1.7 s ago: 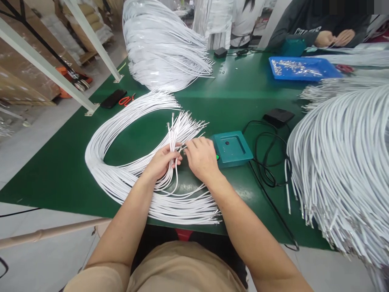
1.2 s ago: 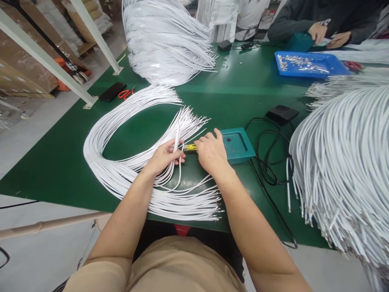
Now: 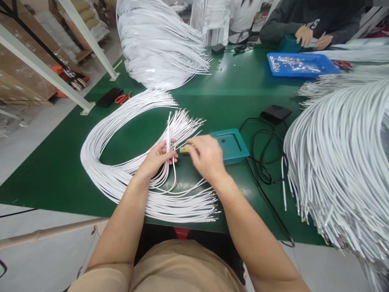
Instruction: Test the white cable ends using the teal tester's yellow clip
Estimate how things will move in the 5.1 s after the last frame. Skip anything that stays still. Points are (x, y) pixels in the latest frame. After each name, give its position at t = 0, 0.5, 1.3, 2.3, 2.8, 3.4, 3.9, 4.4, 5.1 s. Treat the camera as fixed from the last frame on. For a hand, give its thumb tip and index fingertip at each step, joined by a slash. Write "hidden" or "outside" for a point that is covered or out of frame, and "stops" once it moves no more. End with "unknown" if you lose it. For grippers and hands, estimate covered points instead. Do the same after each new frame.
left hand: (177, 153)/(176, 143) (175, 148)/(177, 145) (184, 162)/(175, 159) (179, 151)/(171, 151) (179, 151)/(172, 152) (179, 151)/(171, 152) (178, 151)/(173, 148) (178, 152)/(180, 143) (183, 155)/(181, 148)
right hand: (187, 148)/(187, 145) (166, 186)/(170, 187) (183, 141)/(186, 144) (179, 143)/(179, 148) (180, 144)/(180, 146) (185, 138)/(180, 141) (181, 143)/(178, 147) (184, 148)/(183, 148) (196, 147)/(192, 150)

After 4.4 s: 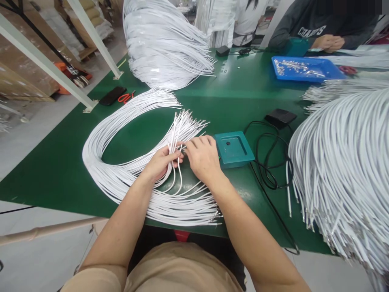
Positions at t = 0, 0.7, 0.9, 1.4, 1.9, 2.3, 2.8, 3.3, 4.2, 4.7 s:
bunch of white cables: (172, 149) (175, 152) (176, 152) (172, 147) (170, 147) (159, 145) (169, 145) (173, 145) (174, 148) (177, 148)
left hand: (182, 153)/(183, 145) (186, 157)/(185, 149) (186, 157)/(185, 150) (182, 153)/(180, 144) (179, 153)/(178, 144) (165, 146)/(161, 136) (181, 153)/(173, 149) (185, 155)/(179, 151) (186, 156)/(180, 152) (184, 155)/(185, 145)
right hand: (188, 150)/(187, 150) (201, 149)/(196, 153) (202, 146)/(199, 145) (192, 150)/(192, 146) (167, 178)/(174, 180) (174, 176)/(179, 182) (182, 149)/(184, 154) (186, 148)/(185, 154) (187, 143)/(186, 150) (186, 150)/(186, 153)

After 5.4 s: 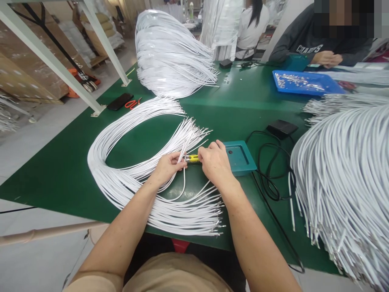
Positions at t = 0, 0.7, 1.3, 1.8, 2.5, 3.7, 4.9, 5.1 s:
bunch of white cables: (181, 157) (179, 157) (175, 151) (174, 149) (178, 153) (178, 157) stops
left hand: (188, 164)/(187, 154) (187, 164)/(186, 154) (182, 157)/(183, 154) (182, 155)/(181, 154) (190, 163)/(183, 157) (188, 166)/(191, 154) stops
right hand: (206, 157)/(200, 159) (213, 149)/(218, 137) (169, 196)/(173, 196) (184, 159)/(185, 167) (185, 154)/(187, 157) (188, 158)/(190, 161) (188, 157)/(186, 161) (186, 156)/(186, 161)

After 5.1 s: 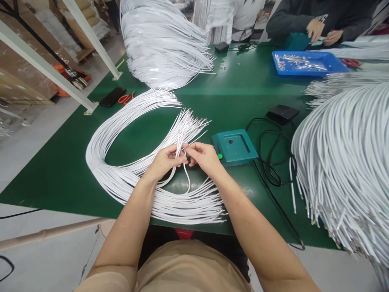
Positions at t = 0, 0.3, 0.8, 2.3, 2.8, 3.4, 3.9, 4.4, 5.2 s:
bunch of white cables: (179, 151) (179, 152) (178, 152) (178, 151) (178, 151) (180, 151) (176, 151) (172, 147) (169, 148)
left hand: (187, 159)/(188, 146) (188, 160)/(188, 147) (186, 159)/(187, 145) (186, 159)/(186, 146) (187, 158)/(186, 145) (187, 160)/(187, 149) (184, 158)/(182, 146) (181, 150)/(178, 142) (182, 151)/(173, 149)
right hand: (186, 149)/(187, 154) (189, 153)/(190, 156) (188, 153)/(187, 155) (188, 150)/(188, 153) (200, 150)/(196, 151) (202, 148)/(198, 148) (208, 140)/(208, 132) (169, 195)/(174, 194) (184, 152)/(185, 157)

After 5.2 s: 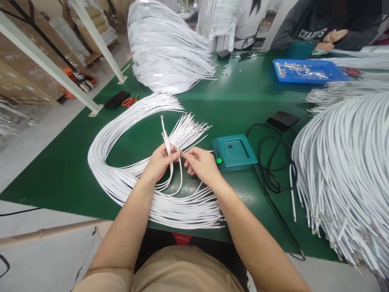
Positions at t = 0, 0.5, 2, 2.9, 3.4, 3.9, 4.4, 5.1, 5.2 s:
bunch of white cables: (169, 151) (176, 152) (178, 154) (176, 154) (178, 155) (174, 152) stops
left hand: (182, 154)/(173, 152) (189, 161)/(179, 154) (184, 160)/(187, 148) (186, 161)/(185, 151) (187, 162)/(185, 152) (184, 159)/(183, 152) (183, 158)/(182, 152) (187, 155)/(176, 156) (187, 156)/(177, 157)
right hand: (184, 154)/(185, 160) (185, 151)/(187, 154) (186, 151)/(185, 158) (202, 152)/(198, 153) (213, 145)/(216, 134) (166, 187)/(171, 187) unknown

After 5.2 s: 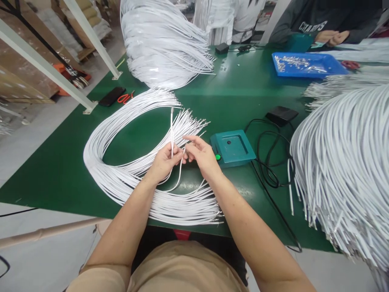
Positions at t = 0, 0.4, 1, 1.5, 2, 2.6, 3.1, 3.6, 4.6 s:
left hand: (185, 153)/(175, 154) (184, 154)/(174, 155) (186, 156)/(175, 157) (183, 154)/(178, 150) (183, 155)/(183, 141) (183, 156)/(183, 145) (183, 157)/(183, 146) (185, 158)/(185, 149) (178, 148)/(180, 146)
right hand: (186, 146)/(182, 143) (185, 146)/(185, 145) (185, 139)/(186, 153) (184, 146)/(183, 149) (188, 146)/(187, 150) (198, 149)/(195, 149) (200, 149)/(195, 148) (201, 146)/(198, 148) (166, 189)/(171, 189)

